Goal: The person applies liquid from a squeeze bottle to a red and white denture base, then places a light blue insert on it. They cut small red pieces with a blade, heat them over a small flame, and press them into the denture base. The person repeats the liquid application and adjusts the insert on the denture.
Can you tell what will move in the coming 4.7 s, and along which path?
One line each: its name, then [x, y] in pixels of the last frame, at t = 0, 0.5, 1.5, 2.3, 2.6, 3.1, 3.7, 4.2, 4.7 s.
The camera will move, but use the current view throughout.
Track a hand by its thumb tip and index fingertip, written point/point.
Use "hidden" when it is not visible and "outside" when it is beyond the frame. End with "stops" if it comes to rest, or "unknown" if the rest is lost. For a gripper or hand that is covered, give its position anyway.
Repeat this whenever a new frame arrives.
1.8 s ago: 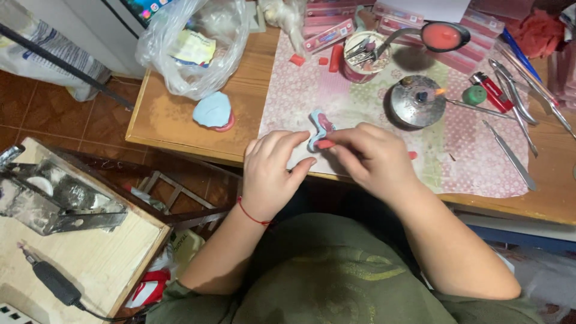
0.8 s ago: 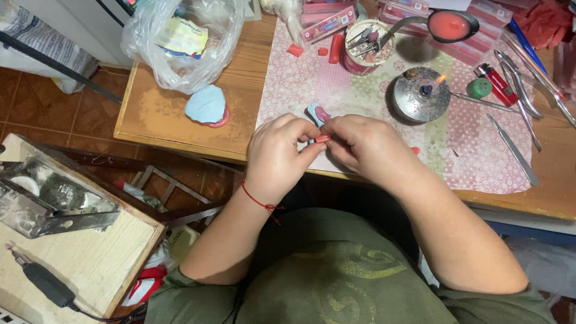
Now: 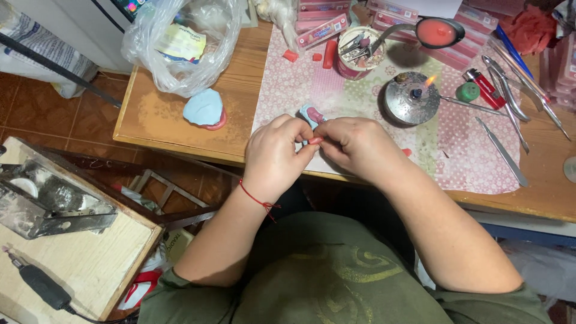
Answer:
short red wax block: [316, 140] [308, 135] [311, 115] stops
longer red wax strip: [406, 152] [406, 152] [406, 152] [356, 153] [342, 150] [345, 152] [341, 172] [334, 130] [334, 130]
left hand: [314, 144]/[307, 140] [303, 146]/[304, 113] [315, 153]/[311, 103] [348, 160]/[355, 141] [341, 152]/[346, 139] [339, 159]/[339, 140] [340, 172]/[338, 164] [317, 144]/[315, 123] [327, 136]/[330, 126]
right hand: [319, 145]/[316, 138] [332, 146]/[330, 102] [416, 159]/[418, 135] [356, 163]/[362, 149] [349, 160]/[352, 146] [351, 160]/[353, 147] [340, 185]/[334, 169] [335, 135]/[334, 121] [341, 135]/[334, 121]

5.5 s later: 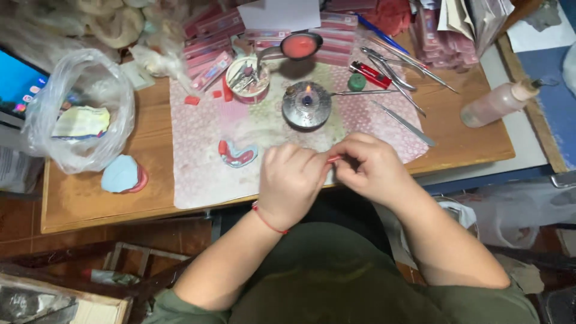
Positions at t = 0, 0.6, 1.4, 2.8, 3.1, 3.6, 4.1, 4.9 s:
longer red wax strip: [333, 158] [350, 141] [349, 140] [349, 142] [342, 148] [311, 156] [292, 168] [290, 171]
metal scalpel: [405, 124] [400, 123] [371, 155] [364, 151] [363, 153] [375, 120] stops
left hand: [328, 161]/[326, 156] [352, 143]/[335, 153] [350, 147]/[341, 147] [350, 150]/[342, 149] [344, 151]/[338, 151] [315, 157]/[314, 147] [299, 167]/[294, 159] [292, 167]/[291, 163]
right hand: [335, 164]/[330, 156] [417, 140]/[409, 122] [378, 163]/[371, 150] [375, 164]/[364, 154] [373, 163]/[364, 151] [360, 135]/[361, 131] [298, 163]/[295, 170] [294, 165]/[296, 172]

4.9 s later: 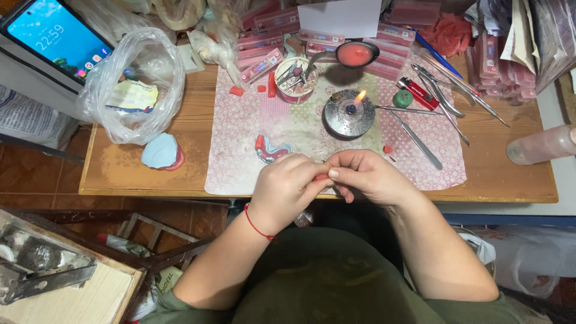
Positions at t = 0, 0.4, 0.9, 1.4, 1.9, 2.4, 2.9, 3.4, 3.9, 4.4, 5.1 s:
longer red wax strip: [321, 177] [323, 181] [324, 182] [322, 189] [355, 107] [354, 103] [266, 158] [266, 158] [269, 161] [267, 160] [268, 156]
left hand: [327, 174]/[327, 171] [329, 181]/[324, 175] [330, 193]/[325, 176] [330, 196]/[322, 183] [294, 181]/[267, 175] [255, 176]/[228, 180] [265, 175]/[245, 165] [280, 164]/[275, 154] [276, 163]/[275, 158] [275, 161]/[274, 159] [278, 169]/[269, 153]
right hand: [328, 172]/[328, 180] [329, 177]/[328, 183] [332, 187]/[331, 178] [331, 190]/[329, 183] [362, 110]/[369, 97] [359, 109]/[370, 93] [288, 156]/[287, 142] [284, 156]/[281, 148] [284, 160]/[284, 153] [285, 159]/[284, 155] [284, 156]/[277, 147]

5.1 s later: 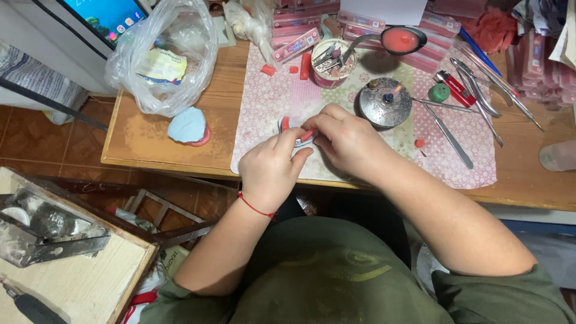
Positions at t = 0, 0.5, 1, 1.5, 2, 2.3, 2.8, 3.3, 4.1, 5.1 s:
longer red wax strip: [306, 136] [314, 126] [314, 126] [314, 126] [314, 126] [314, 126] [314, 126] [314, 126] [314, 126] hidden
tiny red wax piece: [419, 142] [419, 142] [409, 147] [339, 189] [336, 173] [335, 178] hidden hidden [400, 93] hidden
left hand: [306, 153]/[300, 135] [291, 153]/[273, 97] [303, 153]/[277, 101] [333, 185]/[338, 184] [330, 170]/[334, 168] [330, 176]/[331, 175] [338, 191]/[336, 184] [344, 199]/[338, 191] [298, 152]/[284, 94] [297, 148]/[299, 128]
right hand: [313, 140]/[308, 130] [447, 139]/[440, 124] [406, 152]/[406, 139] [339, 198]/[337, 180] [336, 175]/[337, 164] [333, 179]/[332, 171] [338, 186]/[336, 180] [341, 196]/[339, 188] [396, 97]/[405, 88] [307, 143]/[315, 138]

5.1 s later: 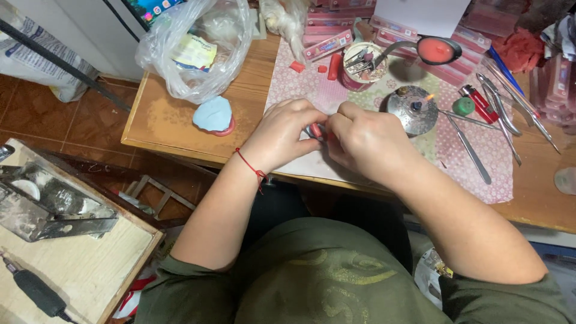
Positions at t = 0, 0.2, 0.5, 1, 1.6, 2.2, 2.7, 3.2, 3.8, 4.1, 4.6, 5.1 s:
light blue horseshoe dental model with red base: [319, 131] [318, 130] [317, 131] [318, 130] [318, 131] [329, 132] [360, 130] [394, 135] [375, 97] [365, 95] [356, 99] [355, 99]
short red wax block: [316, 131] [315, 129] [315, 130] [315, 129] [316, 130] [320, 132] [345, 120] [387, 121] [367, 80] [355, 79] [344, 80] [341, 80]
longer red wax strip: hidden hidden hidden hidden hidden [342, 127] [378, 124] [408, 136] [387, 99] [377, 96] [366, 99] [366, 98]
tiny red wax piece: hidden hidden hidden hidden hidden [331, 139] [350, 135] [357, 134] [341, 99] [337, 98] stops
translucent squeeze bottle with metal nozzle: [567, 180] [567, 180] [567, 180] [567, 180] [567, 180] [567, 180] [567, 180] [567, 180] [569, 178] [397, 158] [366, 144] [367, 145]
left hand: [321, 146]/[326, 126] [320, 146]/[323, 128] [317, 146]/[325, 127] [316, 146]/[327, 126] [314, 144]/[323, 129] [321, 146]/[327, 126] [351, 154]/[347, 108] [372, 158]/[359, 103] [347, 122]/[335, 82] [347, 116]/[333, 77] [338, 117]/[328, 79] [338, 116]/[329, 77]
right hand: [333, 142]/[344, 137] [330, 144]/[339, 140] [331, 142]/[341, 140] [331, 141]/[338, 140] [331, 142]/[334, 139] [346, 154]/[353, 101] [363, 146]/[374, 107] [479, 166]/[489, 169] [570, 173]/outside [401, 172]/[443, 143] [362, 154]/[400, 125] [362, 154]/[399, 127]

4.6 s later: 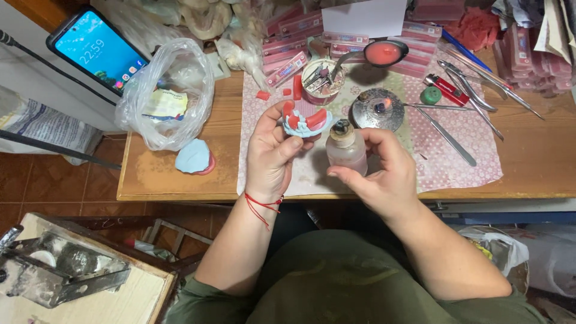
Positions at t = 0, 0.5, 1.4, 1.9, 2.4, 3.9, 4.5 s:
light blue horseshoe dental model with red base: [306, 121] [305, 122] [302, 123] [289, 122] [288, 122] [292, 120] [298, 122]
short red wax block: [289, 108] [287, 109] [282, 113] [276, 119] [277, 119] [290, 123] [295, 124]
longer red wax strip: [316, 119] [315, 118] [313, 117] [303, 108] [303, 109] [300, 110] [305, 113]
translucent squeeze bottle with metal nozzle: [347, 151] [347, 152] [368, 145] [335, 154] [341, 152] [348, 155] [341, 155]
left hand: [300, 138]/[286, 104] [299, 138]/[286, 103] [299, 140]/[281, 107] [304, 137]/[269, 116] [304, 138]/[269, 118] [306, 136]/[270, 121] [307, 139]/[276, 122]
right hand: [328, 169]/[356, 135] [327, 169]/[353, 138] [343, 170]/[375, 129] [309, 175]/[336, 141] [316, 172]/[339, 141] [317, 179]/[344, 144] [314, 182]/[338, 143]

